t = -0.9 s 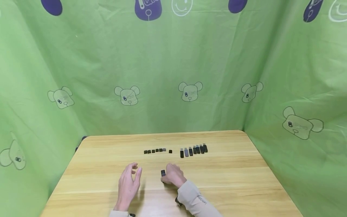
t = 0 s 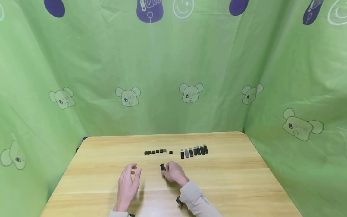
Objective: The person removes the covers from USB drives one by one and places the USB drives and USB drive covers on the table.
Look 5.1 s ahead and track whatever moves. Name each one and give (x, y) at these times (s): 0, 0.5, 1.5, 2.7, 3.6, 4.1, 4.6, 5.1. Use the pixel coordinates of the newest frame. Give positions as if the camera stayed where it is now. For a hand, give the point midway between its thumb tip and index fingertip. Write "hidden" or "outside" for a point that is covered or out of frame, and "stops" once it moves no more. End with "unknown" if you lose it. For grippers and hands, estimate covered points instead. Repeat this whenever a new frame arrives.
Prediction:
black USB drive: (163, 169) (165, 157) (163, 154) (155, 164) (155, 162) (167, 159) (179, 141) (179, 145)
black USB drive cover: (162, 165) (164, 153) (161, 149) (151, 160) (151, 158) (140, 157) (129, 156) (132, 157)
left hand: (147, 165) (148, 164) (159, 157) (162, 159) (162, 158) (129, 150) (141, 156) (143, 157)
right hand: (173, 172) (174, 161) (171, 158) (162, 168) (163, 167) (176, 164) (188, 144) (187, 148)

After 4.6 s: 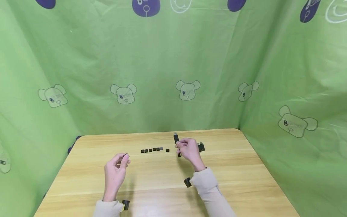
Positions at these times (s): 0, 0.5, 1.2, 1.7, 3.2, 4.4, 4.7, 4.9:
black USB drive: (176, 139) (176, 143) (175, 152) stops
left hand: (138, 155) (140, 155) (142, 157) (143, 157) (179, 147) (179, 147) (181, 152) (181, 154)
right hand: (185, 142) (184, 146) (183, 155) (184, 155) (195, 149) (196, 153) stops

